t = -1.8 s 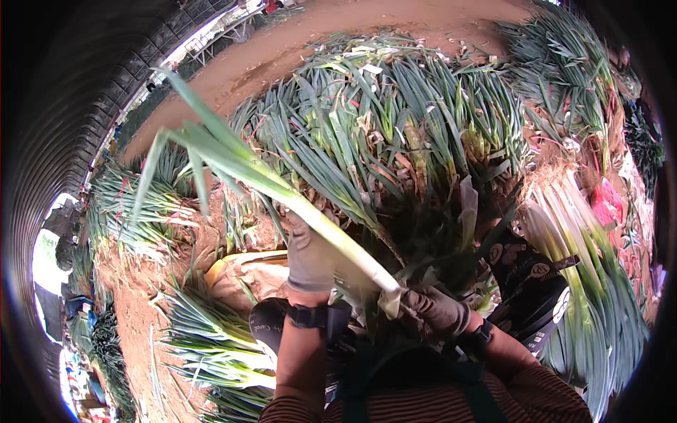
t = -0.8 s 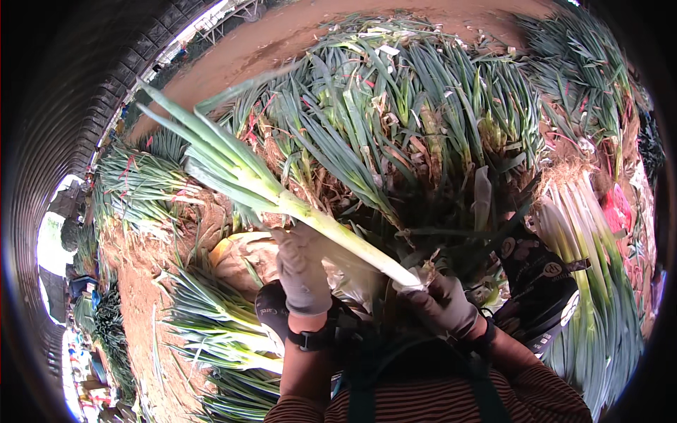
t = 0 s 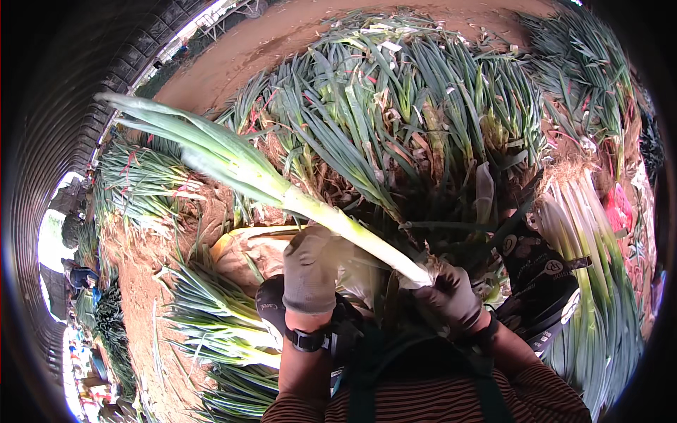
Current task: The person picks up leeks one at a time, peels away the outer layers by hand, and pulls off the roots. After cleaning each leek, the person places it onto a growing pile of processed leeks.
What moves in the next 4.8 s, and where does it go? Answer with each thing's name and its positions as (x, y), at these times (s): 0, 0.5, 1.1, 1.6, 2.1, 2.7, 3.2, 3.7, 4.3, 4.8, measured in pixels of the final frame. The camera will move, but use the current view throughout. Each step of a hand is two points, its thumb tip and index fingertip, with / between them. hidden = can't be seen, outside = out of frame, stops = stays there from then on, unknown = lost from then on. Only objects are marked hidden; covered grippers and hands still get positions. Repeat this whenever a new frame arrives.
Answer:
long leek with thick white stalk: (301, 203) (303, 195) (289, 217) (299, 224) (270, 226) (278, 247) (273, 246) (271, 220) (259, 233) (237, 272)
left hand: (324, 231)/(334, 226) (367, 259)/(365, 252) (248, 203)/(288, 202) (260, 205)/(298, 209) (232, 204)/(259, 204) (221, 230)/(249, 236) (216, 223)/(244, 230) (235, 207)/(260, 201) (213, 210)/(232, 215) (195, 255)/(216, 264)
right hand: (415, 287)/(416, 273) (423, 296)/(417, 285) (365, 256)/(371, 224) (353, 267)/(367, 254) (470, 279)/(474, 268) (338, 263)/(341, 255) (429, 248)/(428, 226) (379, 285)/(377, 226) (471, 281)/(464, 271) (326, 283)/(309, 317)

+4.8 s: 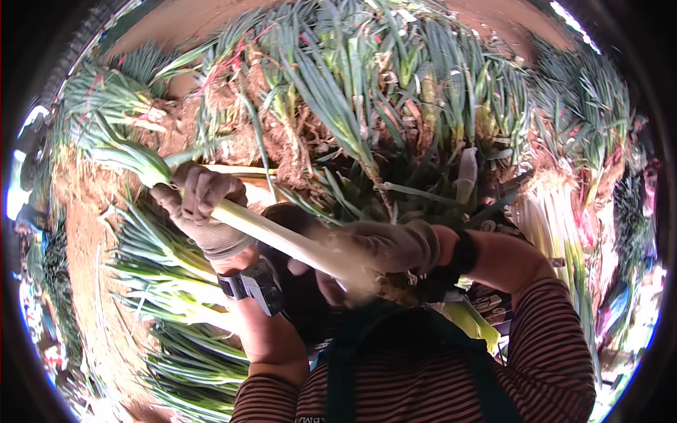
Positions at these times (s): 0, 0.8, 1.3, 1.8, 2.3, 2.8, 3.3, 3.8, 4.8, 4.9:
long leek with thick white stalk: (212, 205) (252, 194) (224, 201) (246, 193) (216, 202) (242, 196) (223, 198) (250, 191) (259, 196) (256, 196)
left hand: (153, 181)/(180, 194) (201, 165)/(221, 169) (185, 182)/(200, 189) (201, 171)/(216, 179) (191, 185)/(210, 186) (199, 173)/(212, 182) (200, 173)/(212, 181) (206, 168)/(216, 175) (213, 163)/(220, 176) (216, 163)/(222, 176)
right hand: (351, 229)/(304, 274) (419, 308)/(396, 284) (493, 294)/(492, 264) (397, 224)/(394, 204) (457, 285)/(470, 272) (407, 216)/(410, 213) (459, 269)/(470, 263) (409, 231)/(407, 224) (443, 280)/(453, 258) (423, 270)/(428, 247)

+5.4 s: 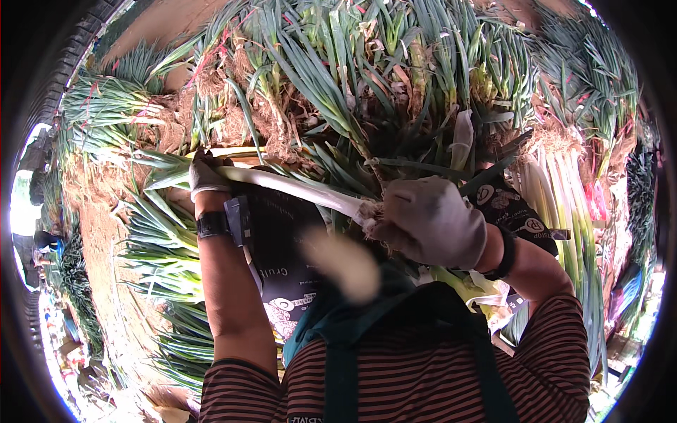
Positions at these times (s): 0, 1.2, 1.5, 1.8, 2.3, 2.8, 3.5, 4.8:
long leek with thick white stalk: (224, 172) (209, 250) (214, 250) (218, 266) (220, 267) (227, 258) (207, 245) (223, 246)
left hand: (198, 148)/(204, 159) (202, 266)/(202, 248) (210, 269)/(210, 250) (226, 269)/(219, 273) (221, 268)/(216, 279) (229, 263)/(232, 254) (202, 260)/(207, 241) (241, 238)/(232, 232)
right hand: (383, 228)/(395, 213) (327, 169)/(336, 156) (330, 158)/(339, 155) (338, 158)/(335, 170) (338, 163)/(333, 167) (362, 159)/(362, 157) (340, 183)/(329, 157) (319, 157)/(319, 127)

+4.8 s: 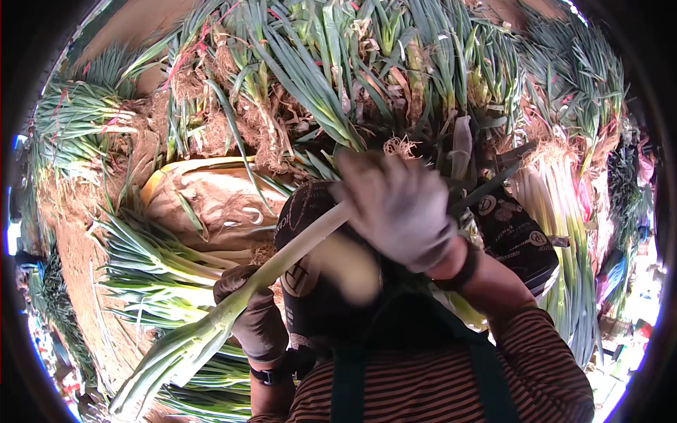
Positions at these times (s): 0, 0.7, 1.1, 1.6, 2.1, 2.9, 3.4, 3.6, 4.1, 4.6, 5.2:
long leek with thick white stalk: (243, 296) (256, 295) (265, 300) (291, 305) (306, 302) (362, 189) (596, 198) hidden (604, 253) (543, 262) (567, 260)
left hand: (259, 280)/(244, 272) (268, 288)/(244, 289) (289, 306)/(256, 308) (299, 338)/(286, 340) (303, 375)/(307, 351) (323, 294)/(268, 244) (325, 155)/(317, 121) (538, 146)/(551, 110) (517, 185)/(521, 174) (526, 177)/(529, 176) (528, 198)/(540, 198)
right hand: (350, 182)/(355, 149) (361, 210)/(364, 187) (450, 129)/(462, 128) (341, 250)/(333, 234) (447, 123)/(448, 120) (473, 136)/(428, 140) (615, 236)/(613, 116) unknown

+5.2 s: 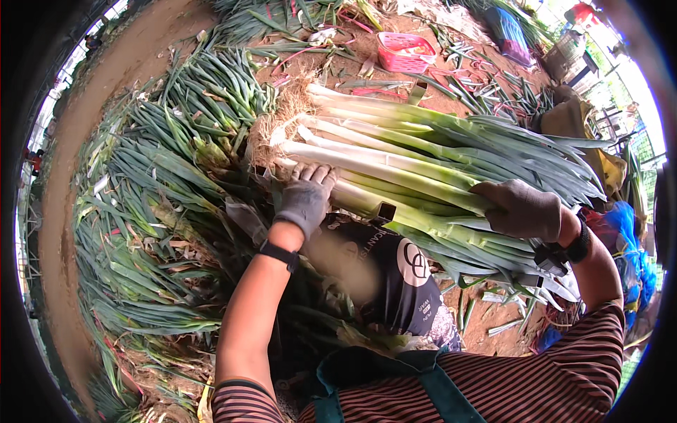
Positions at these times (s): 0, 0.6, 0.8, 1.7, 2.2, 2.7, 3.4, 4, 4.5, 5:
long leek with thick white stalk: (428, 186) (404, 207) (404, 208) (426, 198) (385, 187) hidden hidden hidden hidden hidden
leek with green leaves and dirty stalk: (192, 380) (192, 380) (192, 380) (192, 380) (192, 380) (192, 380) (167, 363) outside outside outside
left hand: (327, 191)/(335, 171) (321, 209)/(321, 185) (324, 207)/(322, 185) (325, 195)/(336, 179) (326, 198)/(329, 178) (150, 319)/(149, 313) (177, 395)/(180, 387) (194, 411)/(185, 401) outside (178, 409)/(175, 404)
right hand: (490, 216)/(474, 198) (447, 233)/(453, 219) (444, 237)/(448, 220) (477, 213)/(461, 196) (416, 194)/(415, 185) (292, 281)/(289, 255) (201, 348)/(204, 337) (200, 393)/(202, 388) (219, 411)/(213, 390) (217, 395)/(212, 381)

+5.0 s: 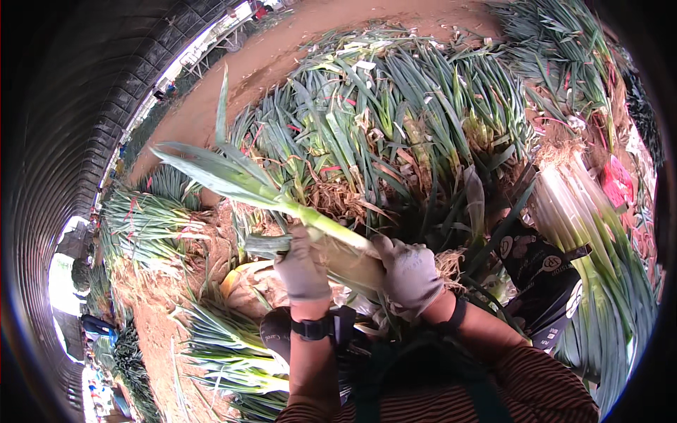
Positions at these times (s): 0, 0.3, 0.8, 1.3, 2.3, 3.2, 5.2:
leek with green leaves and dirty stalk: (296, 209) (321, 188) (279, 215) (288, 201) (269, 236) (226, 253) (229, 266)
left hand: (304, 236)/(308, 230) (384, 303)/(389, 303) (311, 230)/(307, 229) (366, 287)/(368, 285) (305, 230)/(301, 215) (253, 233)/(260, 246) (248, 232)/(251, 236)
right hand: (368, 260)/(381, 247) (394, 238)/(398, 218) (395, 248)/(387, 226) (396, 251)/(390, 240) (338, 249)/(339, 239) (345, 254)/(351, 248) (408, 286)/(403, 279)

